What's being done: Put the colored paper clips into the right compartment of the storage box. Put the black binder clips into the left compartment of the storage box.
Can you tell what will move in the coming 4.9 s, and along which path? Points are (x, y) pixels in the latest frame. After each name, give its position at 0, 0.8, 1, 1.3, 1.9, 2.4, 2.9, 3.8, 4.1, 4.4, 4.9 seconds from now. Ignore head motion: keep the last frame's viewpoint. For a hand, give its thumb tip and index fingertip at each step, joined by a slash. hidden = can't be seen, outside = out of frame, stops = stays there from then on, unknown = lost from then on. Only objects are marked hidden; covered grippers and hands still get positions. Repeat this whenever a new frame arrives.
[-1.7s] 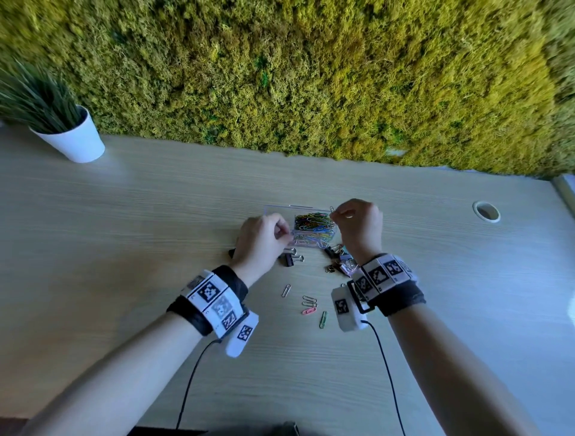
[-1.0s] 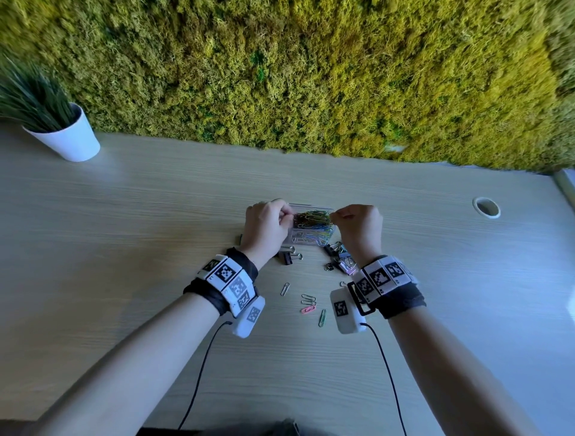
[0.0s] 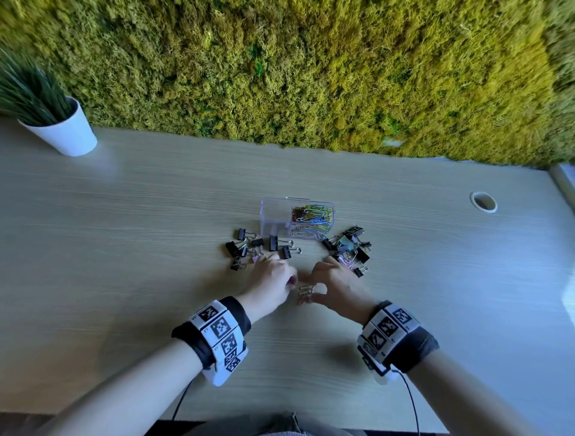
pale paper clips: (305, 289) (319, 206) (317, 203) hidden hidden hidden hidden hidden hidden hidden hidden
yellow binder clip: (346, 279) (346, 279) (346, 279) (346, 279) (346, 279) (338, 299) (336, 309) stops
pink binder clip: hidden hidden hidden hidden hidden (322, 294) (317, 307) stops
purple binder clip: hidden hidden hidden hidden hidden (259, 255) (283, 288) (283, 296) stops
small black binder clip: hidden hidden hidden hidden hidden hidden (352, 287) (335, 291) stops
light blue binder clip: hidden hidden hidden hidden (345, 243) (311, 272) (309, 288) stops
left hand: (290, 283)/(293, 284) (294, 284)/(288, 286) (297, 281)/(291, 283) (295, 215)/(291, 213) (293, 204)/(288, 205) (250, 249)/(245, 222) (285, 301)/(279, 264) (291, 289)/(283, 290) (317, 203)/(303, 202) (320, 199)/(313, 202) (257, 233)/(258, 227)
right hand: (303, 301)/(302, 283) (321, 207)/(321, 206) (318, 206)/(317, 201) (341, 199)/(339, 195) (359, 233)/(361, 217) (332, 273)/(326, 242) (345, 294)/(344, 274) (340, 282)/(335, 265) (341, 277)/(336, 262) (342, 277)/(338, 262) (322, 280)/(306, 266)

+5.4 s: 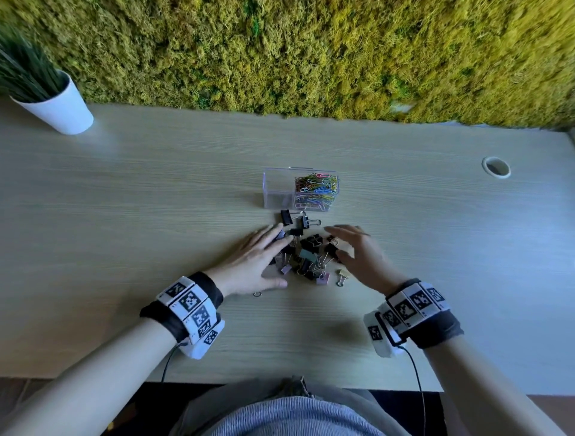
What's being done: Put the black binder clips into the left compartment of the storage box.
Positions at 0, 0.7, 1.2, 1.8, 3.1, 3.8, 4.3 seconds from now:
purple binder clip: (286, 268) (286, 268) (286, 268) (288, 270) (282, 273) (288, 270) (271, 224)
small black binder clip: (341, 261) (341, 261) (341, 261) (342, 259) (271, 191) stops
left hand: (287, 282)/(291, 235) (278, 250)/(278, 231) (292, 278)/(281, 266) (286, 279)/(282, 267) (288, 270)/(284, 268) (292, 278)/(293, 263) (282, 244)/(276, 238)
right hand: (340, 249)/(325, 226) (334, 252)/(331, 243) (345, 243)/(345, 244) (344, 268)/(336, 260) (290, 177)/(290, 163) (330, 283)/(333, 271) (315, 195)/(314, 191)

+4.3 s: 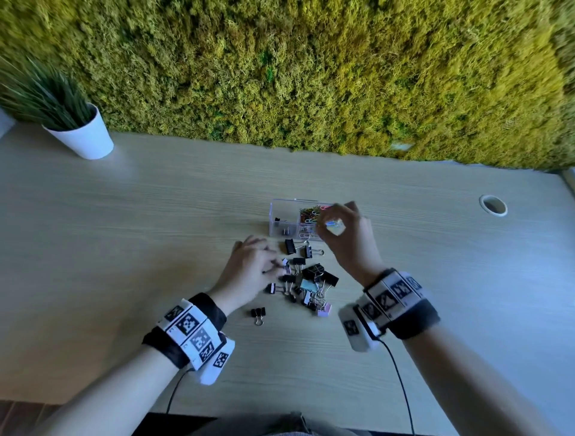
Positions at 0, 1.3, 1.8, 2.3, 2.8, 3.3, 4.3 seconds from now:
pink binder clip: (323, 309) (328, 299) (334, 291) (297, 214) hidden hidden hidden
small black binder clip: (258, 314) (260, 305) (277, 225) hidden hidden hidden hidden
left hand: (286, 274)/(280, 268) (264, 322)/(262, 305) (278, 220)/(279, 221) (271, 212)/(269, 207) (286, 292)/(287, 271) (278, 298)/(274, 286) (276, 225)/(270, 220)
right hand: (320, 227)/(318, 224) (325, 303)/(324, 294) (331, 293)/(327, 294) (299, 220)/(300, 216) (307, 277)/(298, 266) (295, 294)/(297, 268) (303, 252)/(304, 247)

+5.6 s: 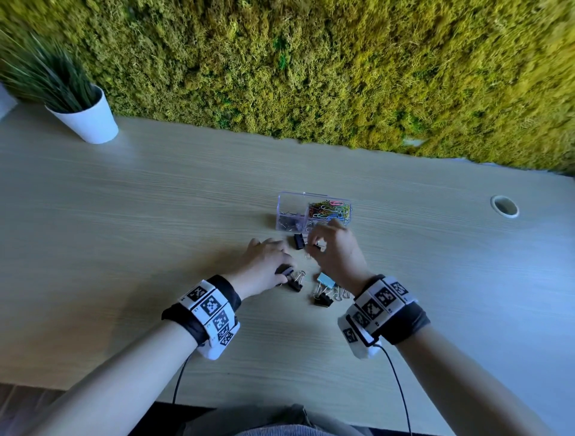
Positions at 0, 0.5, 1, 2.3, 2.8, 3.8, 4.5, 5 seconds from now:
black binder clip: (295, 285) (295, 285) (295, 285) (288, 247) hidden hidden hidden hidden
black binder clip: (323, 299) (323, 299) (323, 299) (323, 299) (323, 299) (323, 299) (284, 258) hidden
black binder clip: hidden hidden hidden hidden hidden (343, 283) (363, 281) (373, 266)
black binder clip: (286, 271) (280, 261) (291, 194) hidden hidden hidden hidden hidden
left hand: (289, 276)/(296, 263) (286, 266)/(282, 260) (296, 200)/(288, 194) (294, 258)/(288, 246) (292, 217)/(287, 188) (334, 301)/(306, 279) (293, 267)/(279, 256) (300, 210)/(288, 194)
right hand: (308, 249)/(308, 248) (309, 205)/(310, 200) (318, 258)/(316, 239) (330, 307)/(314, 284) (319, 283)/(319, 271) (332, 293)/(352, 288) (352, 286)/(359, 284) (363, 275)/(364, 268)

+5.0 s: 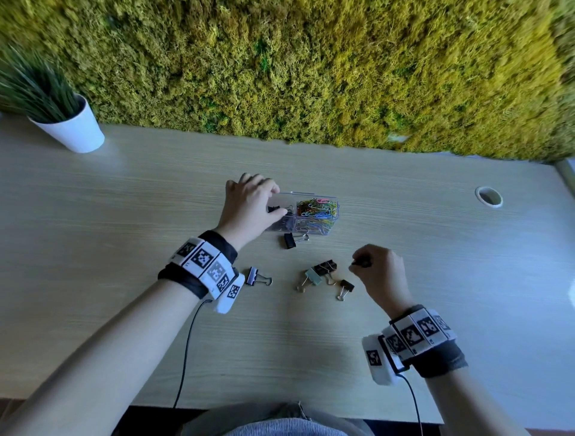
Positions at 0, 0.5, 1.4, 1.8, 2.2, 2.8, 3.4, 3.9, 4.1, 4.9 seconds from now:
large black binder clip: (289, 241) (289, 241) (289, 241) (289, 241) (289, 241) (289, 241) (293, 218) (297, 196) (294, 185) (294, 206)
large black binder clip: (252, 276) (252, 276) (252, 276) (251, 277) (251, 277) (248, 253) (271, 187) (274, 200) stops
black binder clip: (362, 261) (294, 190) hidden hidden hidden hidden hidden hidden hidden hidden
black binder clip: (346, 287) (346, 287) (346, 287) (345, 279) (315, 198) hidden hidden hidden hidden hidden
left hand: (288, 209)/(275, 194) (268, 241)/(262, 237) (282, 253)/(275, 248) (288, 268)/(278, 250) (259, 291)/(262, 269) (256, 268)/(257, 250) (269, 194)/(281, 176) (268, 211)/(274, 182) (266, 212)/(269, 185) (307, 289)/(309, 254)
right hand: (353, 270)/(354, 263) (288, 199)/(291, 194) (340, 274)/(345, 263) (339, 283)/(343, 280) (313, 202)/(312, 188) (294, 207)/(289, 208) (301, 249)/(293, 252) (300, 206)/(303, 202) (299, 193)/(300, 189) (325, 272)/(331, 246)

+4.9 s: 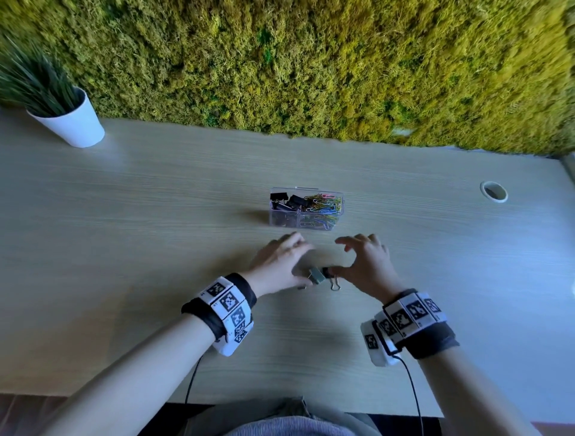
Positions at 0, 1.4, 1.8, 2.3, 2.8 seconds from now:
light blue binder clip: (315, 275) (282, 187) (282, 197) (276, 194) (279, 193)
large black binder clip: (329, 272) (318, 273) (322, 247) (299, 179) (289, 190)
left hand: (312, 285)/(313, 250) (281, 193)/(284, 183) (273, 203)/(278, 190) stops
right hand: (330, 268)/(336, 242) (325, 281)/(323, 276) (328, 256)/(328, 254) (311, 193)/(306, 187) (306, 196)/(297, 199)

